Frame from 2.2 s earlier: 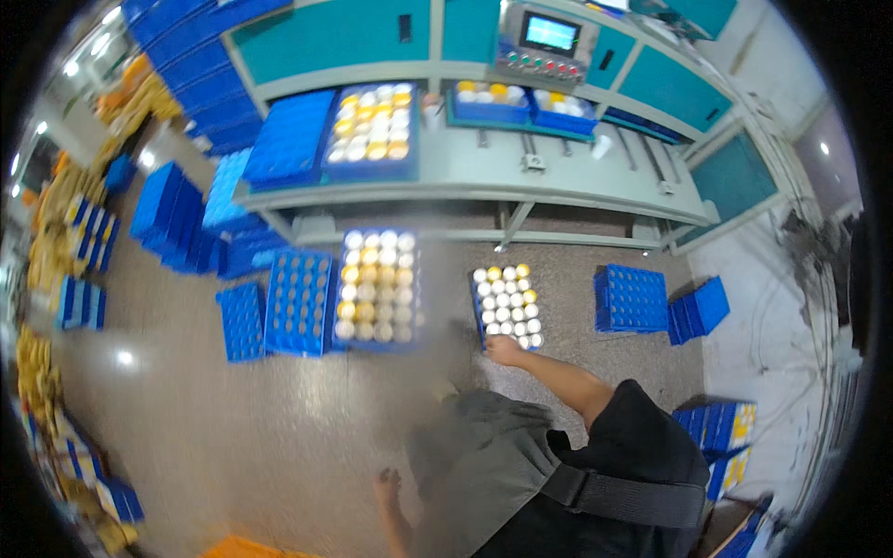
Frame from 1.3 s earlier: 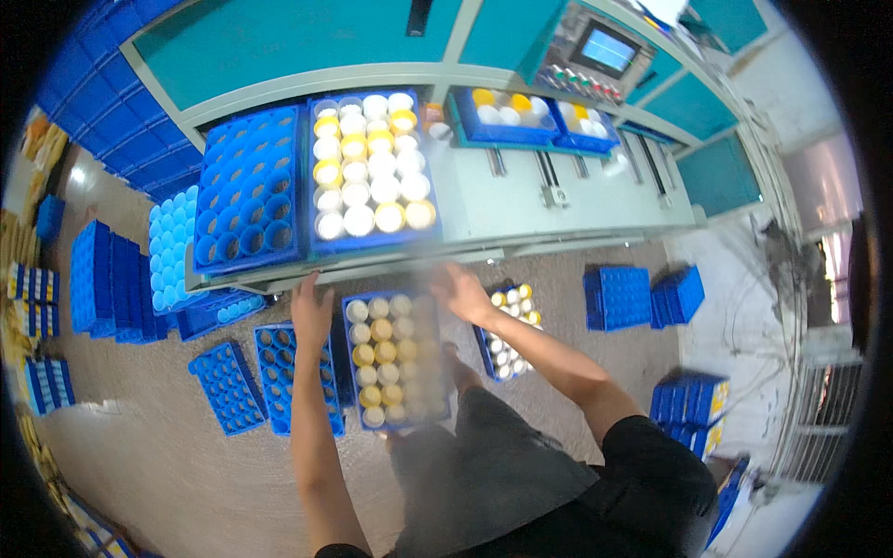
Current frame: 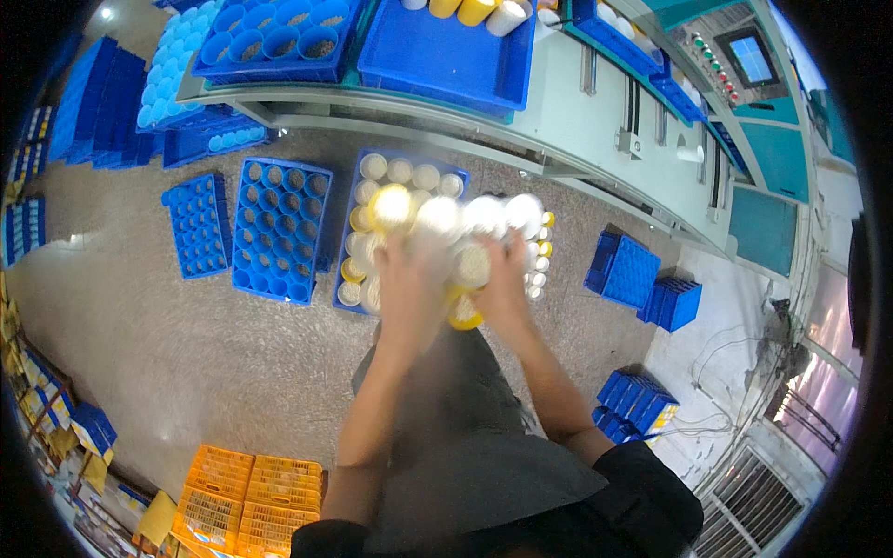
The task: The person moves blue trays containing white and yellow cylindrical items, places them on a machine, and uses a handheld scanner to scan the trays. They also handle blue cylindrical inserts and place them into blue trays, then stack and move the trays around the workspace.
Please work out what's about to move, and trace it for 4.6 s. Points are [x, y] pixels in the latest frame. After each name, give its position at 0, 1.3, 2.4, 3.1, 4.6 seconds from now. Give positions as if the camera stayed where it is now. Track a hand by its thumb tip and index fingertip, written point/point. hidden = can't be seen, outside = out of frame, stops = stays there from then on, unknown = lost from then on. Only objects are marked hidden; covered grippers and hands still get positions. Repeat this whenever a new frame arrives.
bunch of white and yellow cups: [453, 251] [395, 278] stops
bunch of white and yellow cups: [463, 7] [463, 7] outside [439, 184] [406, 195]
blue plastic tray: [449, 45] [449, 45] [449, 45] [449, 45] [444, 25]
left hand: [419, 283]/[439, 239] [373, 294]/[379, 259] outside [420, 205]/[441, 172] [408, 202]/[407, 174]
right hand: [467, 281]/[478, 234] [415, 303]/[417, 267] [485, 8]/outside [465, 228]/[468, 183] [461, 98]/[464, 76]

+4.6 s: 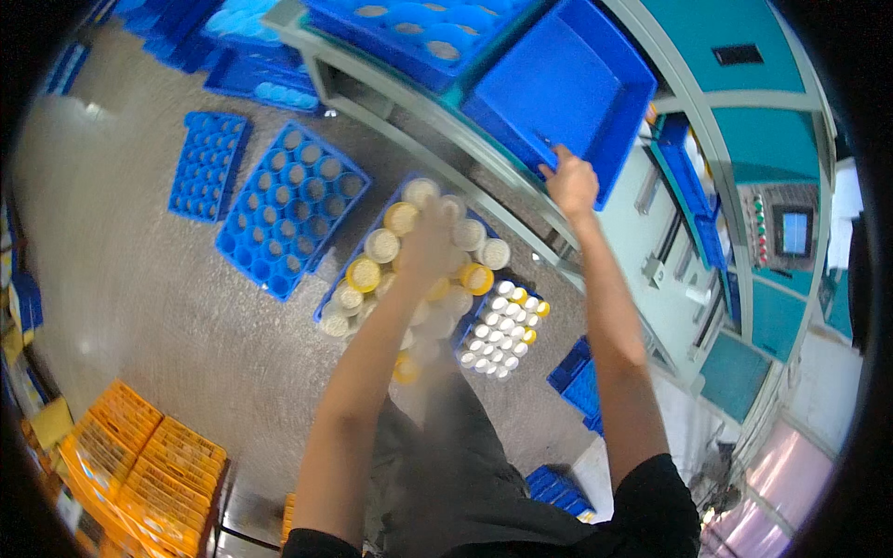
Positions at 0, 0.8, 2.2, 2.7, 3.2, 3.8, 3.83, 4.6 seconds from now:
blue plastic tray: [565, 95] [294, 446] outside hidden hidden hidden hidden hidden
left hand: [439, 249]/[450, 220] outside/[298, 556] outside unknown
right hand: [541, 172]/[554, 151] [422, 479]/[405, 464] outside [202, 550]/[198, 546] [272, 475]/[280, 465] [226, 354]/[232, 340] [231, 336]/[238, 323] [385, 65]/[415, 48]

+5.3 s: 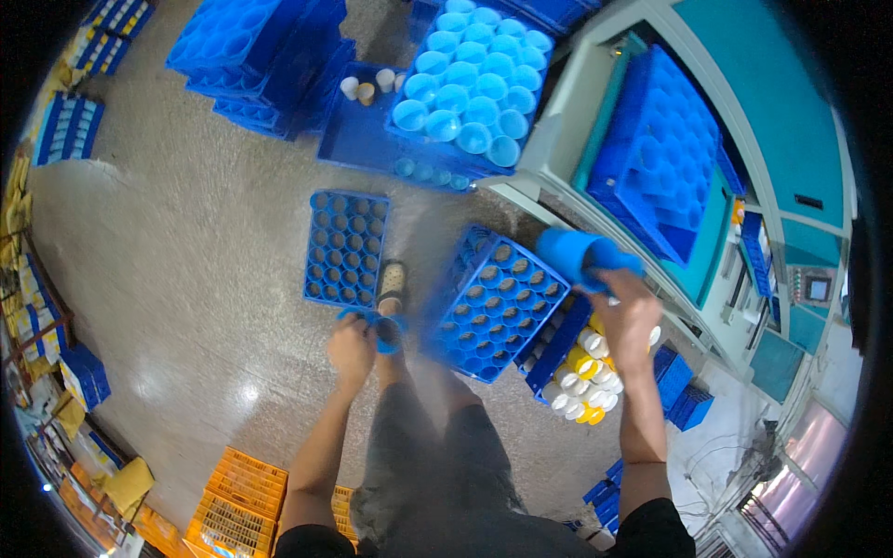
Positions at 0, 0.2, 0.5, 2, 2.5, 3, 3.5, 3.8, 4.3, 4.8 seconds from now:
small bunch of blue cups: [371, 329] [320, 272] [323, 233] hidden hidden hidden hidden hidden hidden hidden
small bunch of blue cups: [586, 259] [405, 244] [368, 230] hidden hidden hidden hidden hidden hidden hidden
large bunch of blue cups: hidden hidden hidden [656, 160] [683, 288] [494, 331] [486, 329] [489, 326] [480, 328] [494, 334]
left hand: [372, 327]/[366, 327] [323, 271]/[320, 272] [321, 234]/[318, 235] [640, 156]/[661, 133] [638, 315]/[692, 284] [466, 342]/[492, 323] [473, 343]/[489, 314] [469, 347]/[490, 317] [476, 297]/[495, 274] [678, 100]/[687, 93]
right hand: [590, 292]/[596, 275] [412, 257]/[418, 248] [372, 241]/[371, 232] [664, 184]/[678, 154] [671, 350]/[709, 313] [497, 360]/[515, 334] [498, 357]/[507, 334] [500, 358]/[509, 334] [491, 360]/[507, 340] [684, 181]/[694, 169]

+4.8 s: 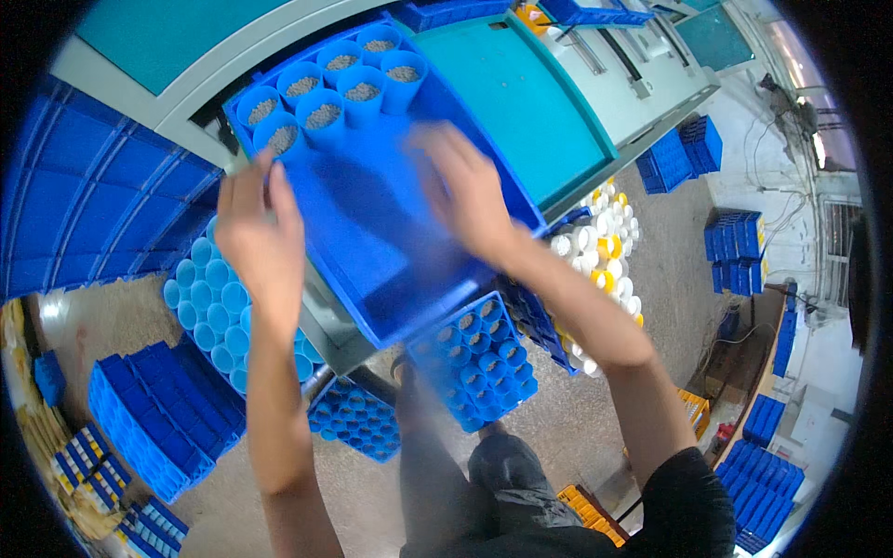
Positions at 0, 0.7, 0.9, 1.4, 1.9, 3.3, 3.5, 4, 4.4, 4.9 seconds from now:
blue plastic tray: [384, 195] [384, 195] [384, 195] [384, 195] [384, 195] [656, 453] [689, 443] [762, 427] [783, 426] [795, 409]
bunch of blue cups: [286, 112] [296, 162] [321, 417] [431, 377] [442, 352] hidden hidden hidden hidden hidden
bunch of blue cups: [373, 70] [367, 79] [402, 138] [510, 334] [487, 326] hidden hidden hidden hidden hidden
left hand: [283, 170]/[274, 147] [284, 190]/[276, 165] [300, 454]/[299, 428] [437, 392]/[432, 383] [466, 374]/[451, 352] [671, 484]/[668, 473] [733, 460]/[734, 456] [810, 428]/[808, 433] [817, 396]/[815, 401] [798, 339]/[795, 339]
right hand: [425, 178]/[412, 157] [378, 81]/[362, 73] [433, 150]/[410, 133] [519, 356]/[509, 346] [496, 355]/[486, 331] [628, 499]/[625, 493] [667, 483]/[666, 478] [744, 454]/[745, 452] [771, 451]/[770, 451] [795, 418]/[796, 419]

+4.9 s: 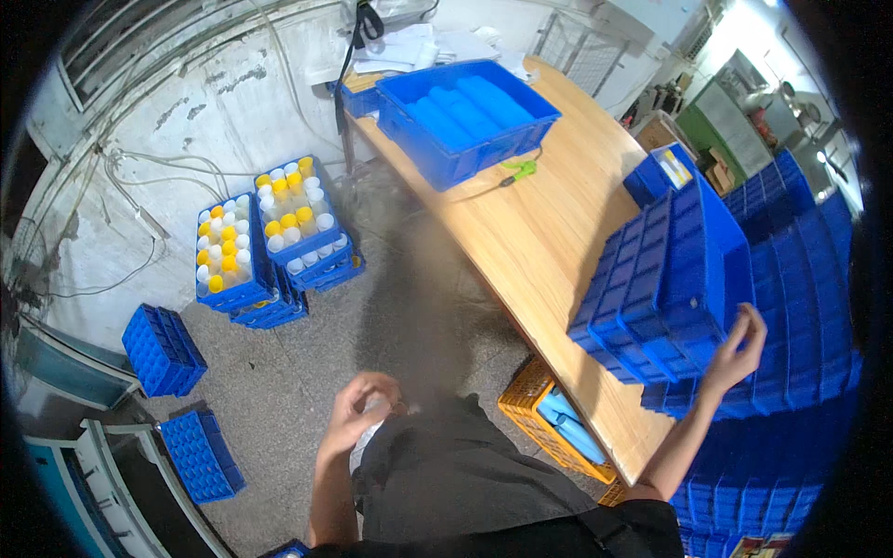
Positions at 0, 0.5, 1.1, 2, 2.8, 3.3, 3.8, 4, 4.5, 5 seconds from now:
green air blow gun: [520, 172] [532, 181] [607, 218] [334, 259] [323, 369] [273, 348] [291, 430] [317, 466] [356, 461] [370, 430]
blue tray of empty white and yellow cups: [226, 247] [226, 247] [226, 247] [208, 263] [284, 397] [296, 448] [321, 497] [329, 508] [363, 501] [380, 507]
left hand: [391, 416]/[396, 390] [202, 140]/[243, 112] [234, 309]/[241, 319] [211, 333]/[215, 335] [321, 447]/[318, 472] [359, 499]/[368, 500] [378, 524]/[390, 526] [382, 525]/[383, 530] [400, 510]/[404, 528] [427, 513]/[433, 522]
right hand: [738, 310]/[743, 301] [520, 179]/[525, 185] [592, 228]/[601, 232] [331, 275]/[327, 266] [330, 367]/[324, 352] [279, 355]/[280, 338] [296, 445]/[294, 426] [325, 477]/[319, 460] [373, 463]/[361, 446] [380, 429]/[372, 414]

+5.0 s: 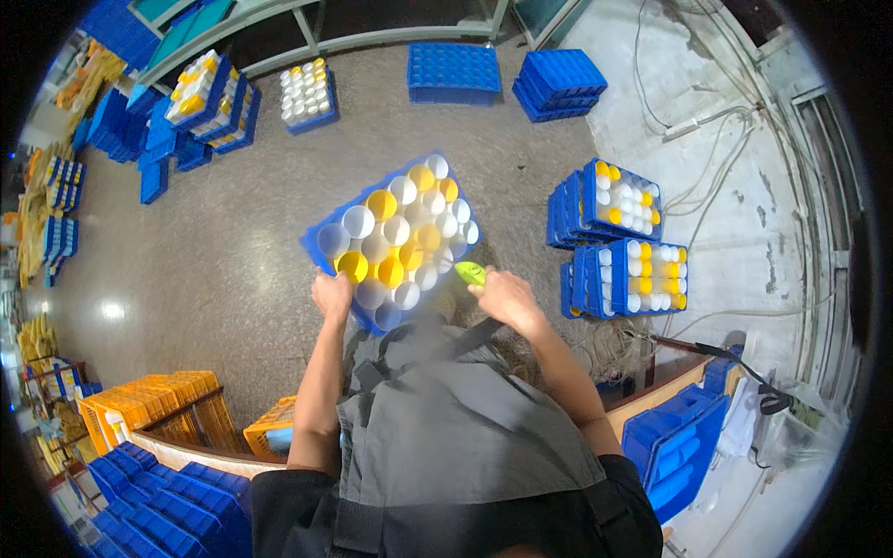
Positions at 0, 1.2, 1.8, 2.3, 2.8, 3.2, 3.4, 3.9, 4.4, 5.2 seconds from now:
green air blow gun: [472, 273] [307, 213] [200, 148] [197, 72] [224, 51] [227, 52] [220, 49] [155, 122] [125, 179] [156, 133]
blue tray of empty white and yellow cups: [395, 241] [253, 215] [184, 205] [152, 170] [165, 68] [190, 32] [196, 15] stops
left hand: [340, 274]/[324, 272] [230, 266]/[233, 276] [173, 249]/[176, 259] [132, 221]/[134, 231] [150, 102]/[152, 105] [174, 49]/[181, 57] [180, 37]/[185, 44] [127, 139]/[129, 145] [114, 272]/[119, 276] [134, 255]/[138, 258]
right hand: [475, 288]/[488, 285] [305, 221]/[328, 223] [199, 147]/[210, 139] [197, 74]/[207, 69] [217, 53]/[231, 50] [217, 56]/[230, 55] [209, 58]/[223, 49] [156, 120]/[160, 116] [128, 178]/[124, 178] [152, 146]/[155, 139]

